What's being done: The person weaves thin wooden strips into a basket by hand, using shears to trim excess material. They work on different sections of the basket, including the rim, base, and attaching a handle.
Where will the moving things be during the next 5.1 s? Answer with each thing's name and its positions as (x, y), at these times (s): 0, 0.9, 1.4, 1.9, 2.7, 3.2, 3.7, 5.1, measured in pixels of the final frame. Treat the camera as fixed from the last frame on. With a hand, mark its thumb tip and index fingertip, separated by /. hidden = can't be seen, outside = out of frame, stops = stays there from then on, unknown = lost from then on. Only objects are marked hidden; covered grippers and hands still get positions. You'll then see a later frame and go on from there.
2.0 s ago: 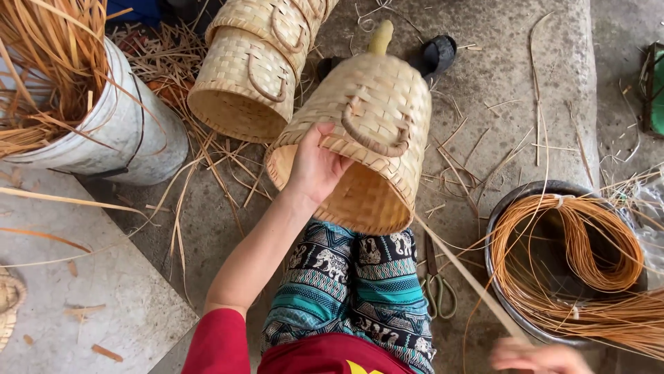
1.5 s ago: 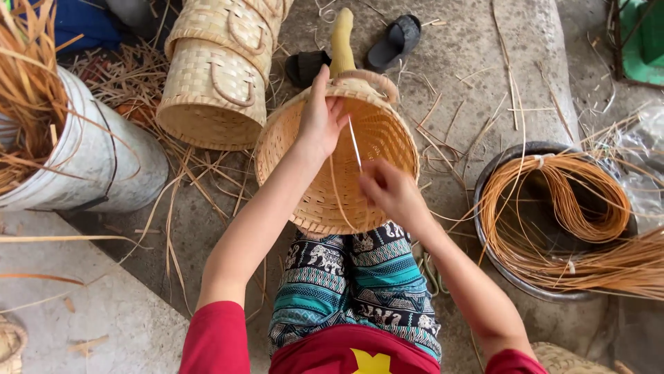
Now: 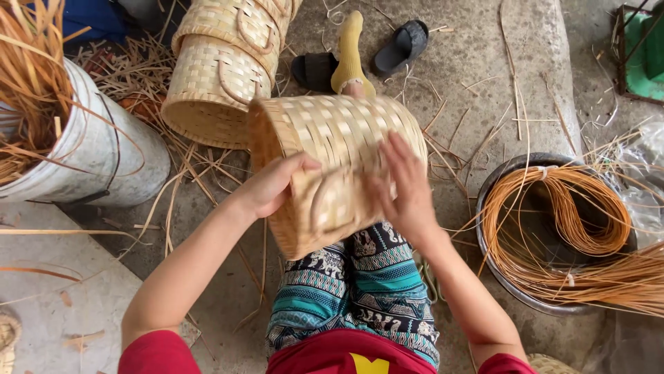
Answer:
woven basket with handles: (337, 171) (333, 199) (345, 199) (339, 198) (346, 203) (323, 188) (299, 196) (346, 217)
thin binding strip: hidden (477, 220) (458, 218) (491, 270) (364, 223) (404, 236) (444, 244) (331, 230)
left hand: (312, 157)/(328, 160) (317, 196)/(322, 196) (361, 200)/(357, 211) (338, 193)/(340, 195) (336, 211)/(351, 214) (311, 187)/(314, 195) (289, 189)/(292, 198) (340, 294)/(323, 287)
right hand: (376, 182)/(378, 152) (377, 209)/(369, 209) (637, 184)/(620, 153) (363, 233)/(367, 224) (360, 216)/(363, 212) (442, 253)/(469, 249) (532, 237)/(522, 226) (342, 239)/(336, 238)

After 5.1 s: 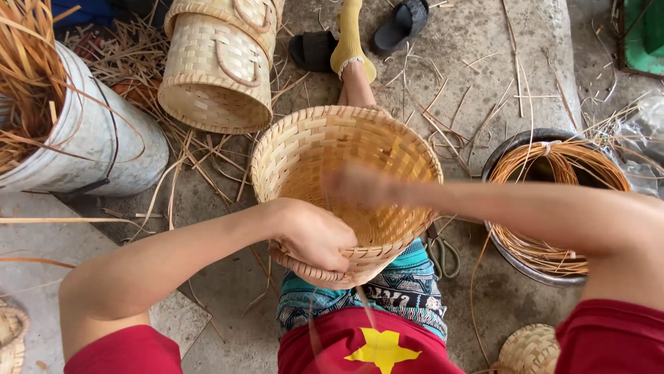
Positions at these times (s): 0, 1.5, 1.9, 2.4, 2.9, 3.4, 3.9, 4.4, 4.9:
woven basket with handles: (345, 192) (333, 135) (359, 175) (361, 173) (362, 170) (298, 119) (280, 116) (286, 122) (279, 121)
thin binding strip: (330, 208) hidden (369, 228) (359, 232) (451, 237) (310, 95) (329, 210) (342, 178) (288, 117)
left hand: (341, 267)/(323, 261) (358, 233)/(349, 225) (352, 268)/(359, 248) (354, 268)/(361, 248) (350, 267)/(352, 255) (337, 188)/(320, 188) (303, 153)/(283, 166) (321, 150)/(312, 150) (319, 147)/(297, 168)
right hand: (341, 216)/(334, 216) (469, 80)/(460, 77) (394, 229)/(390, 222) (385, 234)/(376, 228) (376, 254)/(371, 243) (359, 196)/(375, 186) (353, 251)/(354, 259) (343, 193)/(346, 179) (325, 163)/(336, 166)

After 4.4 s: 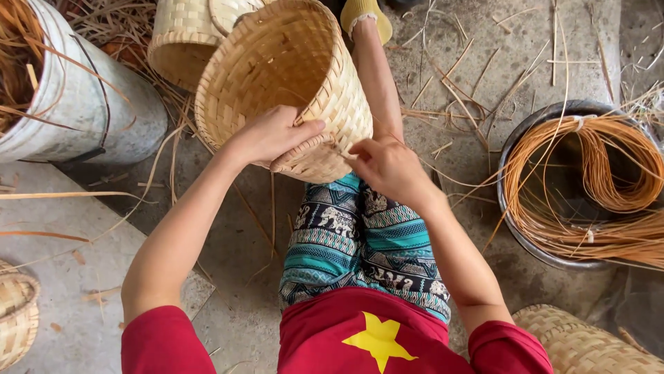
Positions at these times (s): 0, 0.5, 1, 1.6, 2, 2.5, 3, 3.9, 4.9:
woven basket with handles: (284, 91) (277, 90) (342, 131) (341, 150) (302, 122) (270, 109) (271, 109) (275, 107) (266, 108)
thin binding strip: (347, 156) (287, 84) (349, 168) (358, 215) (340, 197) (314, 172) (362, 176) (340, 157) (317, 149)
left hand: (323, 124)/(314, 123) (322, 120)/(297, 143) (388, 232)/(373, 221) (396, 243)/(388, 228) (368, 198)/(350, 205) (292, 145)/(284, 165) (299, 143)/(292, 158) (300, 146)/(299, 159) (297, 138)/(291, 157)
right hand: (347, 173)/(351, 156) (328, 138)/(340, 141) (385, 186)/(394, 177) (372, 209)/(379, 212) (337, 177)/(346, 173) (317, 177)/(326, 173) (414, 191)/(415, 196) (346, 159)/(349, 156) (310, 152)/(320, 144)

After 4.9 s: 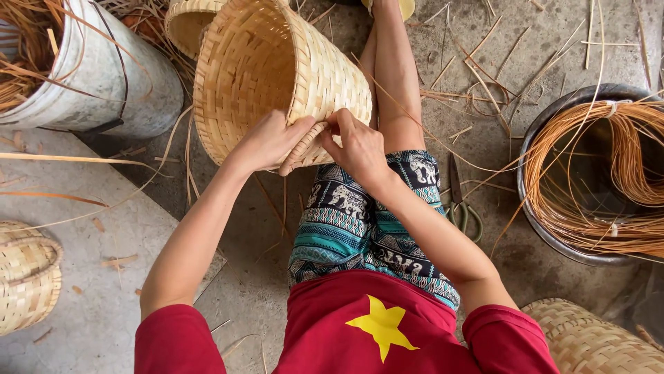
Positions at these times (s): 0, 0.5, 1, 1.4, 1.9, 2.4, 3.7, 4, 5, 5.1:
woven basket with handles: (281, 85) (287, 82) (277, 81) (313, 125) (316, 125) (339, 83) (374, 169) (390, 171) (397, 169) (400, 169)
thin binding strip: (330, 129) (317, 149) (348, 137) (431, 202) (371, 270) (376, 217) (386, 108) (404, 110) (417, 93) (421, 89)
left hand: (311, 117)/(304, 137) (304, 118)/(303, 134) (278, 122)/(279, 131) (287, 117)/(281, 128) (318, 125)/(320, 126) (347, 196)/(330, 197) (395, 209)/(357, 193) (375, 220)/(426, 146) (372, 198)/(437, 127) (377, 192)/(440, 125)
right hand: (324, 132)/(334, 124) (320, 164)/(326, 162) (409, 139)/(420, 137) (501, 177)/(486, 166) (371, 150)/(380, 144) (362, 144)/(370, 133) (387, 22)/(392, 2) (410, 51)/(418, 49) (420, 37)/(431, 44) (422, 24)/(431, 29)

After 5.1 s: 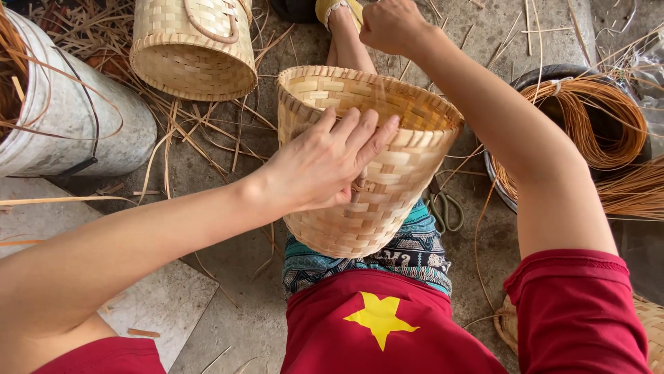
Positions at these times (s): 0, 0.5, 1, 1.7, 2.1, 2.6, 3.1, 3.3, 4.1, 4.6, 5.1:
woven basket with handles: (363, 161) (357, 162) (326, 113) (361, 125) (347, 137) (349, 137) (348, 136) (348, 135) (351, 107) (343, 109) (339, 125)
thin binding strip: (378, 88) (361, 94) (370, 113) (383, 143) hidden hidden hidden hidden hidden (354, 202) (391, 223)
left hand: (347, 187)/(390, 115) (370, 187)/(375, 136) (323, 216)/(336, 197) (372, 212)/(366, 185) (359, 210)/(358, 199) (358, 210)/(356, 202) (362, 214)/(356, 203) (361, 214)/(355, 190) (347, 200)/(339, 185) (354, 201)/(344, 179) (367, 202)/(351, 181)
right hand: (368, 29)/(377, 32) (357, 43)/(363, 41) (414, 25)/(417, 8) (372, 139)/(375, 141) (377, 132)/(372, 140) (377, 121)/(350, 134) (374, 136)/(350, 125) (383, 144)/(371, 128) (352, 177)/(353, 170) (378, 235)/(361, 230) (391, 173)/(388, 169)

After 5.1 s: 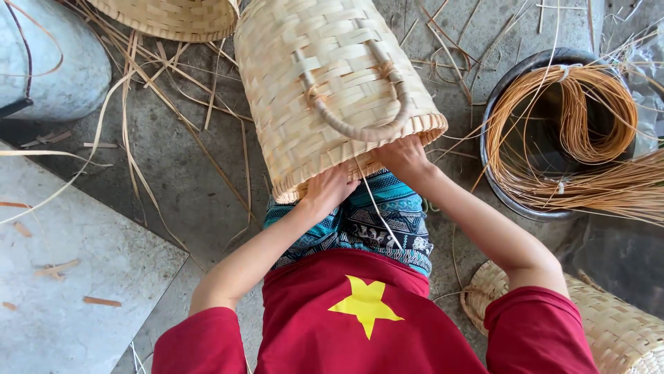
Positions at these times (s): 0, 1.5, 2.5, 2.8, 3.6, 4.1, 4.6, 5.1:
woven basket with handles: (334, 96) (347, 91) (308, 101) (311, 100) (292, 102) (286, 109) (287, 107) (259, 125)
thin binding strip: (378, 208) (364, 215) (379, 203) (378, 209) (334, 216) (314, 205) (310, 201) (306, 180)
metal shears: (430, 202) (430, 202) (430, 202) (430, 202) (444, 207) (413, 205) (412, 195) (442, 239)
left hand: (355, 185)/(340, 160) (354, 186)/(352, 147) (359, 181)/(351, 136) (361, 183)/(357, 139) (343, 134)/(343, 124) (331, 135)/(334, 116) (335, 136)/(330, 117) (348, 160)/(335, 126)
right hand: (384, 156)/(381, 151) (353, 135)/(355, 126) (392, 233)/(399, 237) (396, 258)/(405, 263) (430, 227)/(439, 223) (403, 211)/(395, 219) (395, 200)/(396, 214) (416, 237)/(419, 233)

